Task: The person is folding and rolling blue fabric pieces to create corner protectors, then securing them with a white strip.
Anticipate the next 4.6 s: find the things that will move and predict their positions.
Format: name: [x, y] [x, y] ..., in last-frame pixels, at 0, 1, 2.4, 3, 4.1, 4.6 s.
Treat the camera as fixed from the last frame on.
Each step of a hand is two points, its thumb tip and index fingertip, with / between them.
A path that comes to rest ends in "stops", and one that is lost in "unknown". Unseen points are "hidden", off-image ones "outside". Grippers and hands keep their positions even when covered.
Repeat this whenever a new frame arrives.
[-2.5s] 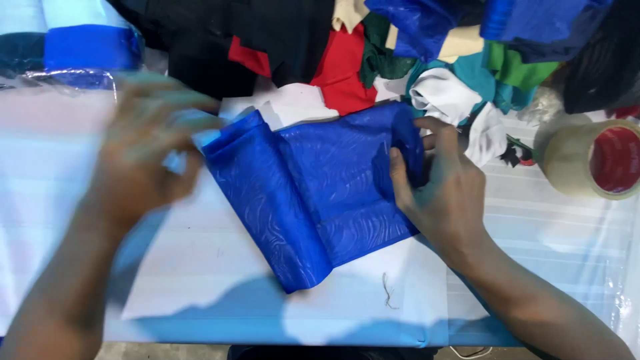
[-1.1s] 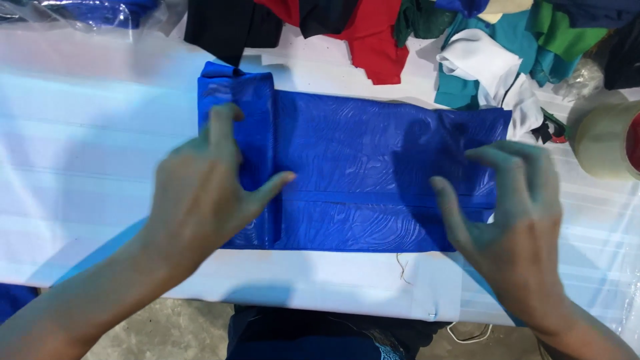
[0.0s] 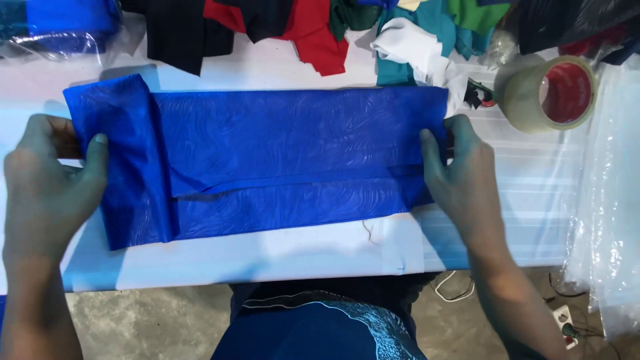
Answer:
blue patterned fabric piece: [265, 160] [276, 159] [294, 172] [294, 172] [274, 169] [268, 166]
left hand: [98, 138]/[79, 136] [111, 143]/[88, 127] [108, 166]/[64, 141] [78, 148]/[62, 132] [177, 217]/[177, 196] [175, 226]/[161, 197]
right hand: [426, 133]/[439, 139] [436, 143]/[449, 150] [473, 149]/[491, 148] [459, 157]/[465, 153] [411, 188]/[411, 167] [459, 167]/[458, 163]

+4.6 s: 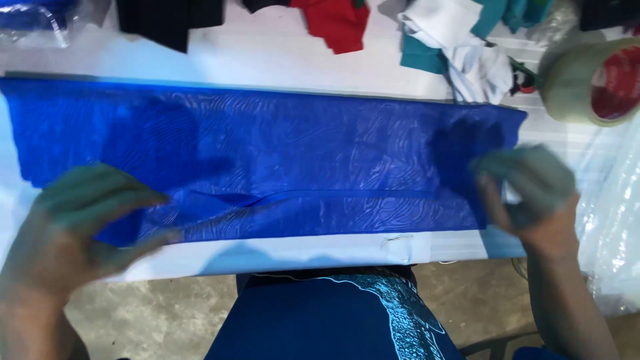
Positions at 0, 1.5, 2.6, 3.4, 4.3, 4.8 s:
blue patterned fabric piece: [270, 160] [278, 155] [282, 150] [267, 150] [236, 148] [233, 148]
left hand: [177, 233]/[157, 202] [59, 85]/[41, 70] [223, 226]/[224, 214] [261, 162]/[254, 139] [380, 83]/[383, 72] [384, 79]/[397, 62]
right hand: [481, 170]/[480, 165] [502, 114]/[524, 91] [529, 115]/[551, 122] [434, 163]/[451, 137] [387, 216]/[394, 203] [357, 206]/[369, 191]

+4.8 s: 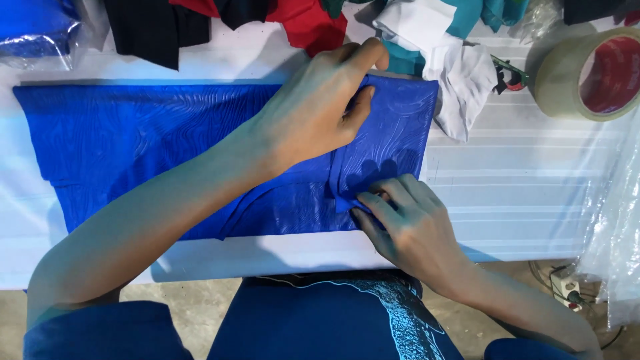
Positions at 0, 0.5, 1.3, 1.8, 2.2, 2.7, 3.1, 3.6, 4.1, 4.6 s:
blue patterned fabric piece: [230, 158] [228, 159] [228, 158] [213, 157] [187, 158] [181, 159] [186, 158] [181, 161] [197, 160] [213, 158]
left hand: [368, 88]/[378, 72] [358, 95]/[365, 78] [390, 172]/[415, 98] [423, 114]/[388, 79] [338, 113]/[332, 72] [315, 102]/[300, 75] [314, 96]/[308, 73] [296, 110]/[305, 88] [318, 144]/[315, 132] [305, 175]/[303, 131]
right hand: [349, 211]/[361, 197] [366, 227]/[365, 214] [407, 186]/[419, 184] [368, 187]/[385, 168] [313, 220]/[321, 191] [296, 235]/[308, 205] [301, 213]/[288, 206] [320, 201]/[318, 195] [350, 165]/[361, 167] [328, 182]/[346, 179]

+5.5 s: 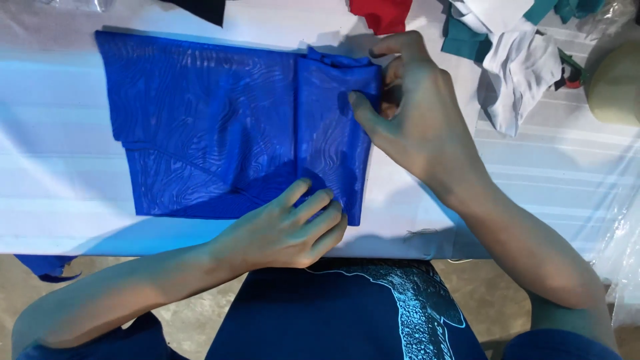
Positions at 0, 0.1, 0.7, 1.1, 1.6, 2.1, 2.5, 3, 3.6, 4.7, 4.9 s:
blue patterned fabric piece: [240, 135] [257, 123] [300, 121] [295, 123] [297, 125] [295, 128] [291, 121] [297, 121] [244, 124] [257, 124] [258, 126]
left hand: [337, 225]/[338, 219] [338, 226]/[343, 219] [328, 211]/[354, 139] [317, 186]/[327, 122] [307, 186]/[316, 72] [305, 185]/[317, 72] [345, 186]/[354, 138] [373, 144]/[370, 113] [298, 185]/[261, 154] [313, 152]/[337, 123] [335, 129]/[378, 96]
right hand: [356, 97]/[375, 52] [370, 99]/[387, 53] [403, 99]/[434, 62] [387, 96]/[409, 62] [326, 163]/[355, 122] [333, 170]/[375, 125] [402, 68]/[419, 66] [409, 101]/[445, 61] [299, 68]/[305, 27] [328, 146]/[365, 148] [328, 169]/[355, 168]

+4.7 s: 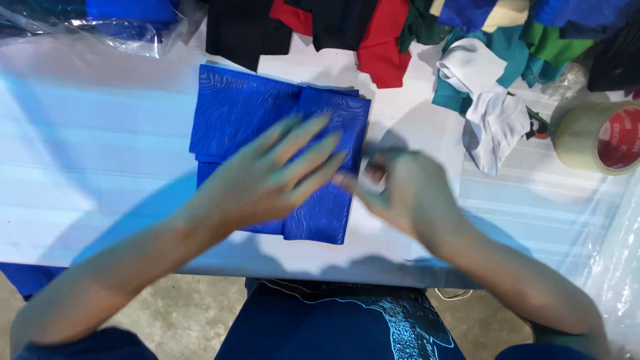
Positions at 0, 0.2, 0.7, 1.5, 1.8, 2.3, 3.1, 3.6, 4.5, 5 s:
blue patterned fabric piece: [277, 155] [275, 157] [310, 178] [369, 141] [367, 151] [368, 167] [372, 155] [372, 142] [371, 132] [365, 128]
left hand: [324, 180]/[346, 158] [342, 163]/[380, 138] [323, 111]/[321, 91] [320, 116]/[327, 49] [312, 124]/[322, 101] [309, 164]/[321, 149] [320, 130]/[321, 94] [323, 98]/[337, 78] [327, 129]/[337, 52] [315, 127]/[322, 99]
right hand: [336, 177]/[367, 180] [334, 197]/[358, 198] [381, 175]/[386, 172] [420, 120]/[443, 90] [431, 142]/[436, 116] [437, 172]/[428, 157] [440, 128]/[440, 115] [425, 118]/[442, 62] [427, 94]/[442, 55] [422, 107]/[450, 44]

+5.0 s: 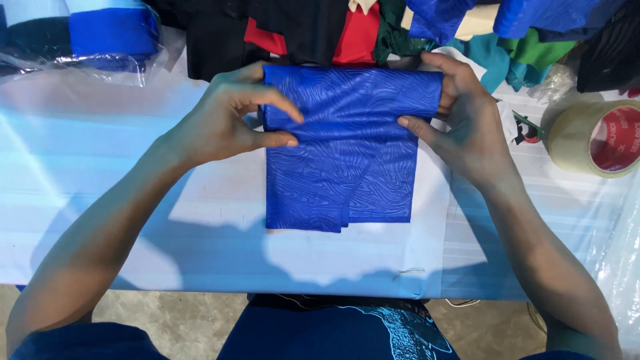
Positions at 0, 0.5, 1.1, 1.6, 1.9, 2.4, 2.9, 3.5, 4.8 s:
blue patterned fabric piece: [345, 145] [345, 146] [344, 152] [334, 184] [335, 191] [341, 163] [331, 181] [332, 195] [313, 181]
left hand: [295, 146]/[300, 119] [296, 133]/[303, 96] [284, 143]/[256, 42] [252, 141]/[275, 129] [295, 187]/[297, 159] [280, 172]/[303, 138] [281, 199]/[292, 190] [296, 210]/[304, 174] [288, 153]/[280, 146]
right hand: [402, 121]/[424, 58] [402, 122]/[395, 104] [407, 151]/[412, 153] [424, 190]/[421, 188] [378, 190]/[381, 159] [394, 174]/[393, 141] [384, 207]/[373, 185] [369, 207]/[366, 181] [311, 193]/[315, 162]

